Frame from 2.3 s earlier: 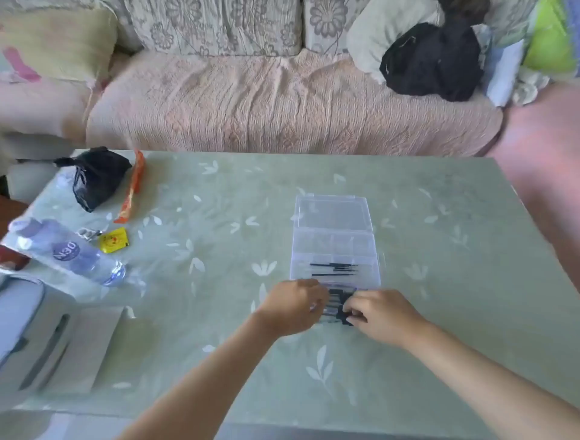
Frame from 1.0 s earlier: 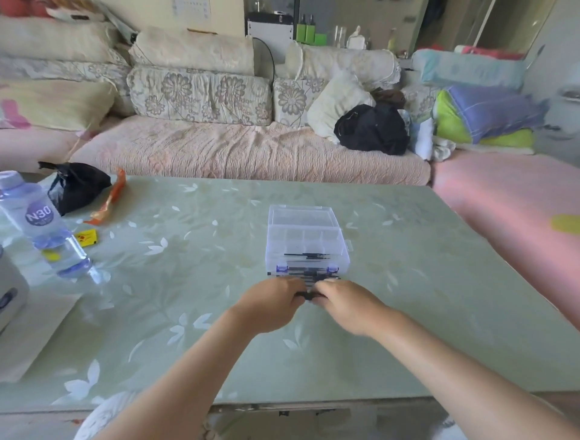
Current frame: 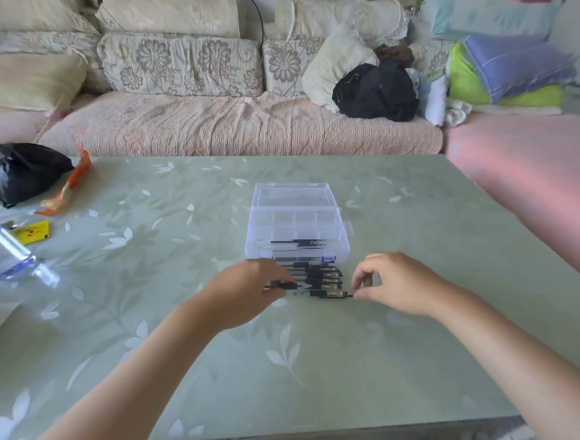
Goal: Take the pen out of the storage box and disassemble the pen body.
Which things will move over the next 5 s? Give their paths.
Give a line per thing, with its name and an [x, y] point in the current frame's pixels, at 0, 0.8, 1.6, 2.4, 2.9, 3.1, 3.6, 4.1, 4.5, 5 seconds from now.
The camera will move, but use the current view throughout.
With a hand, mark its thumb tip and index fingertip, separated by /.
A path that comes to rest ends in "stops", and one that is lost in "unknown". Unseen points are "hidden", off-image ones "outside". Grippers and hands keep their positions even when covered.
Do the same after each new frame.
clear gel pen with black grip: [276, 285] [282, 282] [282, 286] [262, 283] [243, 268] [261, 285] [265, 299] [264, 290] [263, 282] [245, 267]
pen cap with black clip: [343, 296] hidden hidden hidden hidden hidden hidden hidden [356, 298] [356, 298]
black ink refill: hidden hidden hidden hidden [282, 286] [291, 289] [280, 305] stops
left hand: [284, 286]/[294, 279] [287, 290]/[293, 275] [275, 278]/[277, 293] [264, 289]/[269, 280] [254, 272]/[257, 263] [272, 287]/[276, 277] [268, 302]/[266, 295] [275, 295]/[268, 292] [265, 279]/[269, 280] [250, 266]/[256, 264]
right hand: [353, 296]/[356, 291] [306, 277]/[303, 285] [305, 283]/[304, 284] [309, 281]/[309, 285] [309, 285]/[310, 288] [304, 287]/[306, 291] [333, 313]/[332, 309] [336, 315]/[331, 310] [325, 252]/[320, 255] [298, 235]/[296, 237]

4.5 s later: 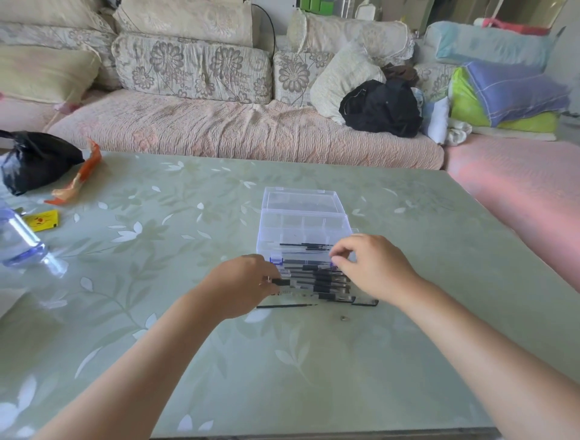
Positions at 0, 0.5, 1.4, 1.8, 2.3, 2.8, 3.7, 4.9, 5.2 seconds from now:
clear gel pen with black grip: [275, 281] [260, 266] [264, 267] [256, 247] [268, 264] [267, 265] [292, 277] [300, 277] [301, 278]
black ink refill: [304, 244] [295, 245] [295, 249] [300, 220] [311, 261] [309, 260] hidden hidden hidden
left hand: [277, 279]/[279, 281] [263, 265]/[268, 264] [265, 265]/[271, 267] [256, 244]/[264, 246] [277, 264]/[288, 259] [279, 266]/[295, 261] [296, 279]/[313, 273] [305, 278]/[314, 281] [306, 281]/[316, 283]
right hand: [336, 255]/[331, 259] [308, 239]/[305, 241] [303, 246]/[304, 248] [303, 222]/[304, 220] [330, 259]/[319, 258] [331, 259]/[319, 259] [313, 277]/[312, 269] [338, 274]/[340, 273] [330, 271]/[333, 270]

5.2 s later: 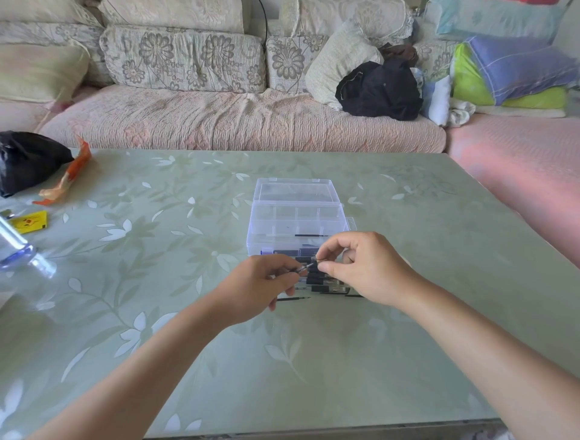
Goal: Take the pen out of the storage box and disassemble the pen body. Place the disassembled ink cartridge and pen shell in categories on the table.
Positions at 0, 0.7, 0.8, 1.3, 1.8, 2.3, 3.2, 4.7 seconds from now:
clear gel pen with black grip: [290, 271] [289, 285] [288, 286] [287, 288] [289, 287] [288, 276] [290, 281] [283, 268]
pen cap with black clip: [353, 295] hidden hidden hidden hidden hidden [361, 295] [311, 268]
left hand: [296, 273]/[306, 275] [290, 287]/[298, 289] [291, 288]/[297, 292] [289, 287]/[292, 295] [287, 282]/[284, 299] [292, 280]/[291, 283] [297, 282]/[301, 285] [278, 267]/[285, 269]
right hand: [320, 263]/[323, 262] [307, 287]/[308, 284] [306, 289]/[309, 285] [303, 290]/[312, 292] [304, 286]/[308, 292] [306, 279]/[308, 282] [358, 294]/[358, 289] [302, 275]/[303, 272]

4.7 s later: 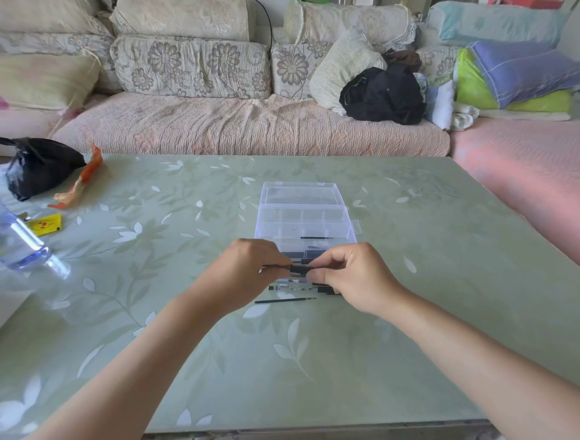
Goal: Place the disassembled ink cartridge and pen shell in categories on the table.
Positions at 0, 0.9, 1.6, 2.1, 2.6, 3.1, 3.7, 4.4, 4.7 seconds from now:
clear gel pen with black grip: [290, 269] [297, 216] [298, 225] stops
clear gel pen with black grip: hidden hidden hidden [305, 289] [305, 281] [301, 281] [297, 283] [272, 269] [284, 278]
pen cap with black clip: hidden hidden hidden hidden hidden [314, 279] [311, 281] [337, 287] [343, 299]
left hand: [285, 268]/[292, 270] [279, 261]/[270, 234] [276, 261]/[277, 233] [295, 281]/[305, 281] [292, 276]/[300, 278] [302, 282]/[304, 281] [297, 281]/[296, 288] [274, 267]/[275, 270] [283, 276]/[287, 276]
right hand: [308, 276]/[310, 273] [313, 213]/[311, 212] [312, 224]/[306, 224] [328, 285]/[325, 281] [323, 283]/[320, 276] [312, 281]/[313, 287] [307, 282]/[310, 287] [346, 286]/[319, 279] [342, 299]/[329, 291]

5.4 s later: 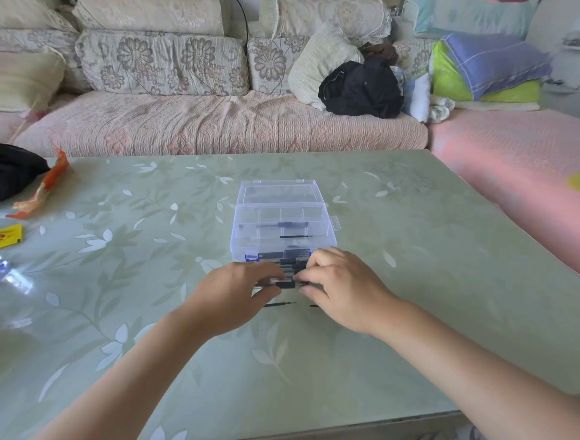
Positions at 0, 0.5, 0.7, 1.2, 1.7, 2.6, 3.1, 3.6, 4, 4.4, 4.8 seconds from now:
clear gel pen with black grip: [276, 284] [277, 285] [273, 285] [273, 284] [267, 282] [272, 283] [214, 268] [246, 271] [248, 275] [253, 287] [253, 283]
nearly empty clear refill: hidden hidden hidden hidden hidden hidden [273, 267] [278, 276] [279, 278] [272, 294] [272, 294]
left hand: [277, 285]/[283, 279] [272, 280]/[272, 292] [279, 288]/[276, 280] [276, 279]/[274, 287] [275, 280]/[275, 275] [271, 276]/[271, 287] [224, 270]/[220, 274] [262, 270]/[263, 263] [253, 274]/[253, 271] [258, 288]/[260, 283] [260, 284]/[262, 281]
right hand: [300, 285]/[294, 282] [300, 281]/[301, 291] [297, 282]/[297, 290] [295, 283]/[294, 280] [290, 281]/[288, 275] [288, 282]/[290, 281] [303, 265]/[303, 270] [300, 272]/[299, 276] [308, 276]/[308, 277] [323, 292]/[319, 286] [315, 296]/[316, 290]

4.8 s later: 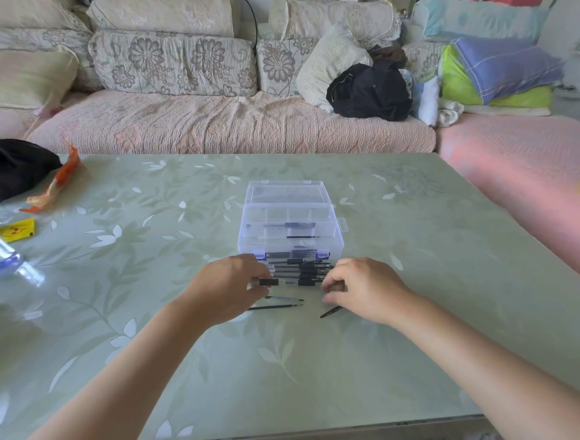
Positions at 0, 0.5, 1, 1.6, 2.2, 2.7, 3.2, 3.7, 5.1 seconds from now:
clear gel pen with black grip: [260, 282] [248, 266] [243, 263] [242, 260] [246, 268] [249, 267] [249, 274] [263, 270] [279, 271]
thin translucent refill: hidden hidden hidden [300, 231] [286, 268] [291, 269] [290, 274] hidden hidden
left hand: [268, 283]/[269, 280] [262, 262]/[252, 271] [251, 263]/[244, 270] [250, 259]/[252, 265] [249, 270]/[266, 272] [249, 270]/[269, 274] [251, 275]/[273, 278] [280, 271]/[282, 278] [285, 276]/[286, 277]
right hand: [322, 296]/[323, 290] [307, 232]/[305, 235] [297, 241]/[293, 244] [302, 231]/[299, 231] [310, 263]/[303, 265] [315, 264]/[307, 266] [317, 269]/[308, 272] [298, 276]/[292, 250] [333, 273]/[329, 272]

